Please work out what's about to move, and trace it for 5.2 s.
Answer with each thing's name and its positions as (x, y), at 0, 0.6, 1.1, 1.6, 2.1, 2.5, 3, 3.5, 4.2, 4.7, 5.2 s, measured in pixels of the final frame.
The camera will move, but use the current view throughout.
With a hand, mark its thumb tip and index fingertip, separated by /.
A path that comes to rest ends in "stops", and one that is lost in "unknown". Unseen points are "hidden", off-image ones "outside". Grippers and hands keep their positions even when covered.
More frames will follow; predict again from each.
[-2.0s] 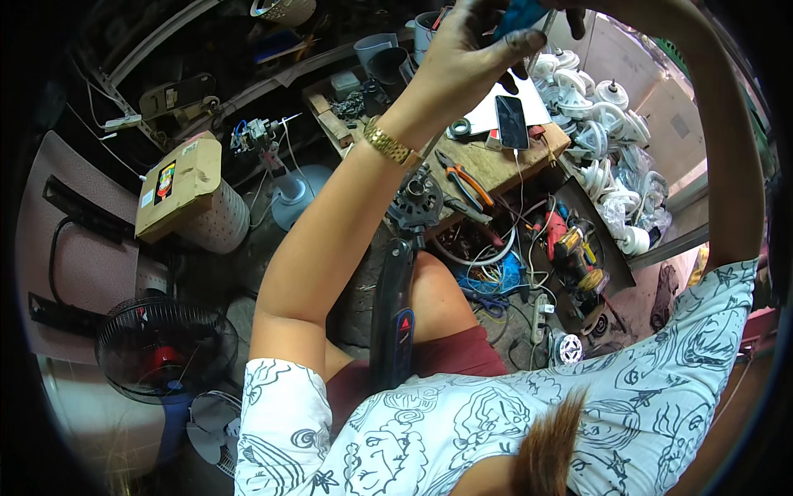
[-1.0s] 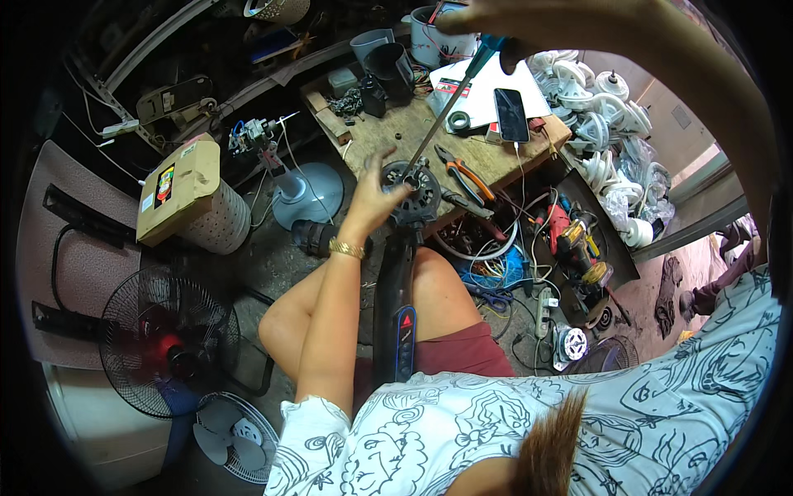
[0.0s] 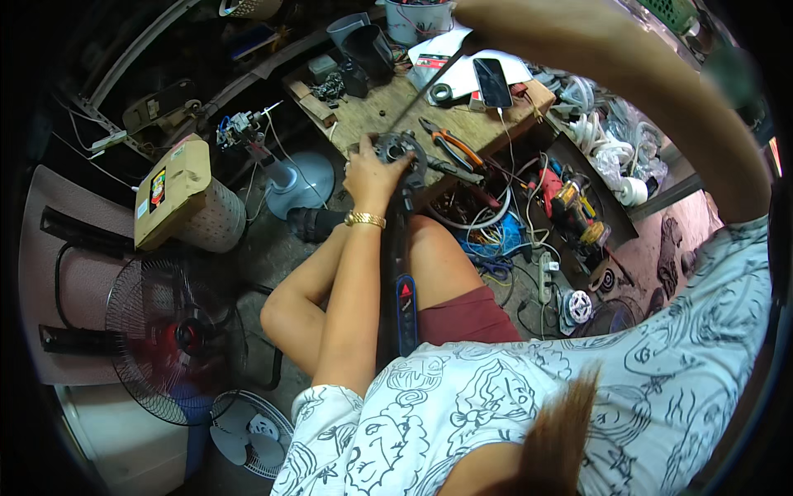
long screwdriver with blue handle: (440, 74) (523, 285) hidden hidden hidden hidden hidden (504, 302) stops
black fan column with exposed motor: (396, 236) (332, 226) (340, 360) (471, 423) (406, 297) (411, 294) (434, 317) stops
left hand: (409, 157)/(372, 140) (272, 155)/(243, 128) (98, 254)/(113, 182) (43, 236)/(118, 115) (287, 245)/(290, 237) (324, 264)/(326, 259) (341, 273)/(343, 269) (274, 260)/(260, 242) (264, 290)/(248, 273) (263, 298)/(246, 282) (261, 307)/(243, 291)
right hand: (486, 33)/(492, 22) (525, 285)/(528, 289) (399, 350)/(363, 249) (438, 291)/(467, 188) (463, 323)/(460, 269) (471, 328)/(461, 278) (482, 280)/(474, 250) (519, 98)/(518, 81) (498, 109)/(489, 100) (520, 108)/(517, 96) (504, 104)/(498, 88)

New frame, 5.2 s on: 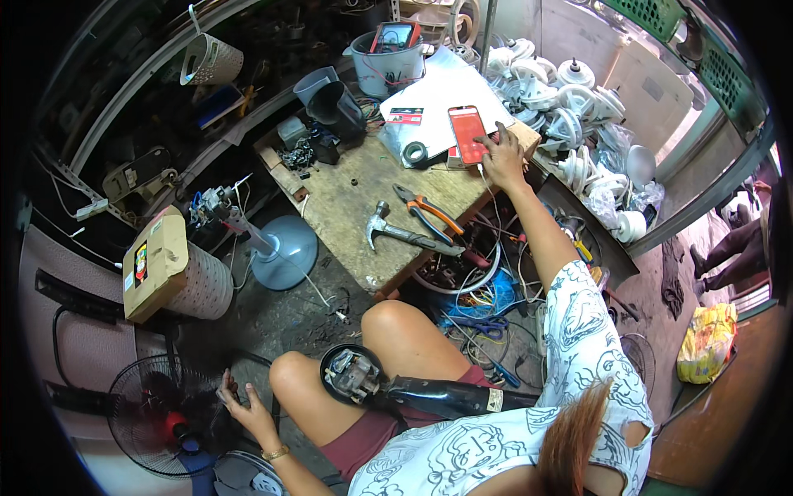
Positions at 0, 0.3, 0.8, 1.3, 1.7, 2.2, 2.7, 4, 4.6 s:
black vented motor cover: (336, 110) (336, 110) (333, 103) (344, 137) (328, 219) (325, 220) (370, 150) (265, 166) (230, 275)
left hand: (247, 387)/(228, 373) (249, 385)/(230, 370) (250, 392)/(229, 379) (264, 226)/(309, 210) (292, 230)/(324, 205) (313, 240)/(347, 230) (302, 194)/(326, 185) (239, 198)/(253, 181) (220, 309)/(227, 290)
right hand: (487, 155)/(478, 138) (458, 136)/(459, 114) (350, 116)/(343, 111) (393, 157)/(377, 152) (396, 243)/(409, 188) (390, 219)/(339, 211) (377, 114)/(376, 123) (477, 152)/(480, 137) (475, 143)/(474, 125)

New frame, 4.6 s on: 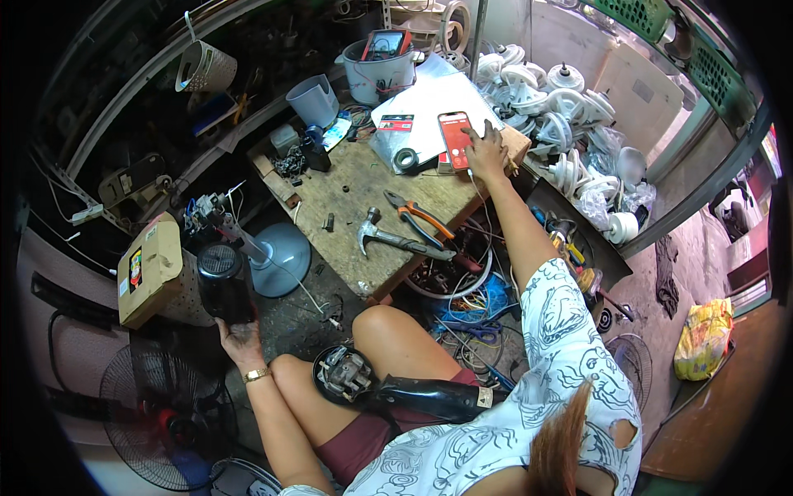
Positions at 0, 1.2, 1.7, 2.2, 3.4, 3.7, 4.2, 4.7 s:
black vented motor cover: (224, 281) (234, 285) (249, 276) (253, 274) (441, 230) (363, 204) (333, 224) (394, 241)
left hand: (214, 315)/(221, 297) (221, 318)/(229, 301) (230, 308)/(239, 292) (237, 304)/(243, 290) (383, 213)/(420, 207) (310, 209)/(339, 189) (283, 231)/(310, 216) (334, 243)/(369, 231)
right hand: (465, 149)/(464, 132) (473, 158)/(468, 147) (407, 174)/(406, 154) (330, 211)/(326, 200) (514, 213)/(498, 196) (541, 243)/(535, 243) (498, 250)/(496, 242) (532, 216)/(536, 212)

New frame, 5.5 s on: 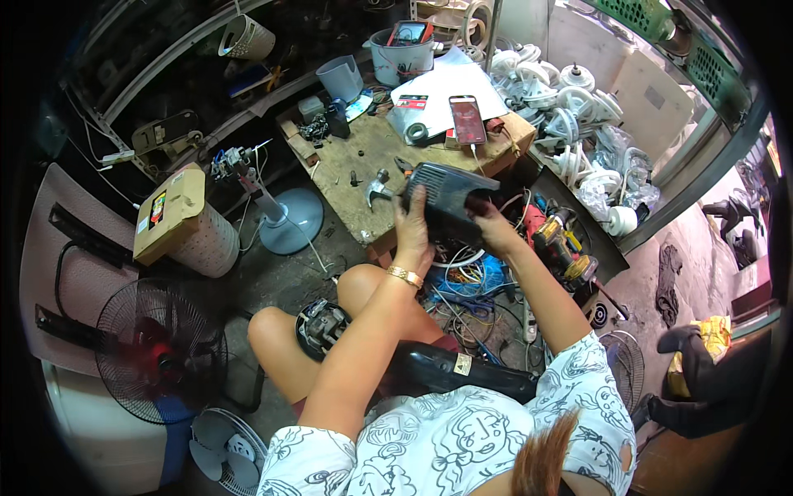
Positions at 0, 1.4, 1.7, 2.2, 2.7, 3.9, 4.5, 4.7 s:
black vented motor cover: (449, 201) (466, 271) (463, 283) (471, 286) (460, 277) (454, 255) (503, 242) (485, 235)
small brush with red handle: (478, 206) (498, 266) (501, 269) (495, 263) (505, 282) (509, 302) (492, 269) hidden
left hand: (422, 187)/(416, 182) (451, 237)/(450, 236) (449, 242)/(452, 244) (453, 245)/(459, 249) (444, 238)/(453, 240) (434, 226)/(441, 220) (458, 221)/(470, 232) (452, 214)/(477, 225)
right hand: (463, 207)/(460, 204) (508, 274)/(506, 257) (505, 279)/(504, 261) (503, 282)/(500, 263) (516, 285)/(512, 267) (519, 298)/(512, 290) (480, 271)/(486, 266) (484, 273)/(485, 263)

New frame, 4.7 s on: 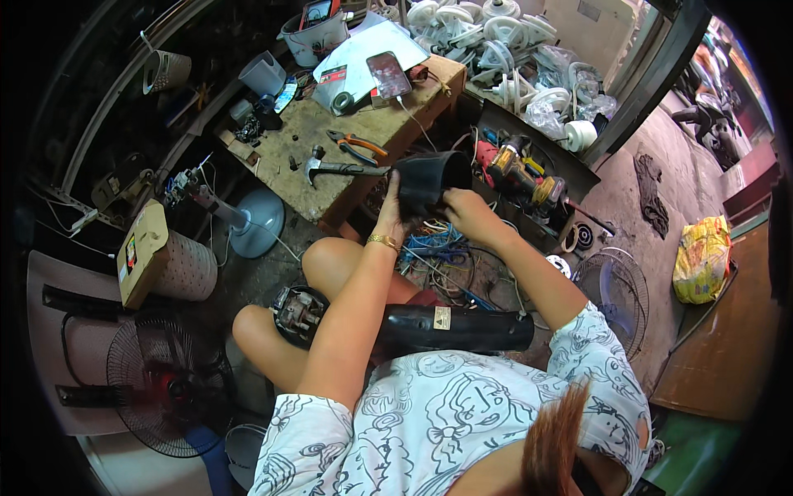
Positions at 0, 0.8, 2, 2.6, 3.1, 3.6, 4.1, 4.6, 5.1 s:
black vented motor cover: (431, 181) (453, 172) (442, 165) (430, 168) (431, 172) (440, 177) (438, 191) (431, 194) (453, 182)
small brush with red handle: hidden hidden hidden hidden hidden hidden hidden (479, 232) (467, 283)
left hand: (391, 168)/(423, 173) (407, 154)/(436, 156) (400, 161)/(439, 164) (407, 171)/(438, 166) (394, 169)/(433, 169) (408, 161)/(426, 164) (411, 172)/(402, 172) (443, 203)/(419, 168) (439, 219)/(435, 177)
right hand: (440, 218)/(439, 209) (457, 202)/(454, 194) (457, 177)/(461, 177) (437, 174)/(439, 173) (441, 185)/(442, 180) (467, 198)/(470, 195) (474, 209)/(473, 200) (478, 232)/(484, 212) (447, 194)/(480, 157)

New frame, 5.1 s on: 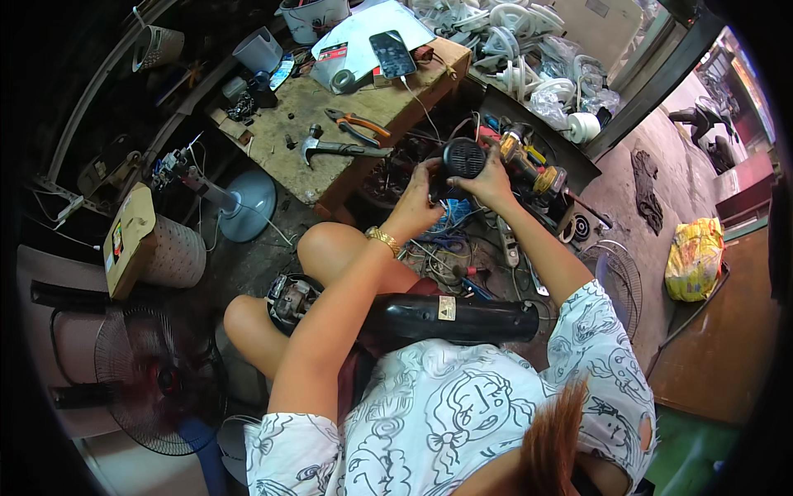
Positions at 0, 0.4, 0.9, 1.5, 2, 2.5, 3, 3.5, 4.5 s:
black vented motor cover: (460, 166) (452, 165) (439, 178) (449, 198) (434, 156) (282, 288) (398, 146) (453, 217) (286, 290)
left hand: (444, 204)/(442, 161) (406, 180)/(414, 144) (152, 322)/(135, 309) (168, 352)/(150, 346) (192, 339)/(175, 330) (236, 297)/(227, 281) (262, 269)/(264, 255) (264, 296)/(260, 274) (251, 292)/(243, 273)
right hand: (453, 178)/(487, 142) (454, 183)/(469, 135) (436, 196)/(442, 156) (445, 197)/(439, 159) (448, 172)/(460, 113) (300, 300)/(263, 239) (423, 141)/(436, 85) (460, 222)/(461, 181) (310, 306)/(273, 251)

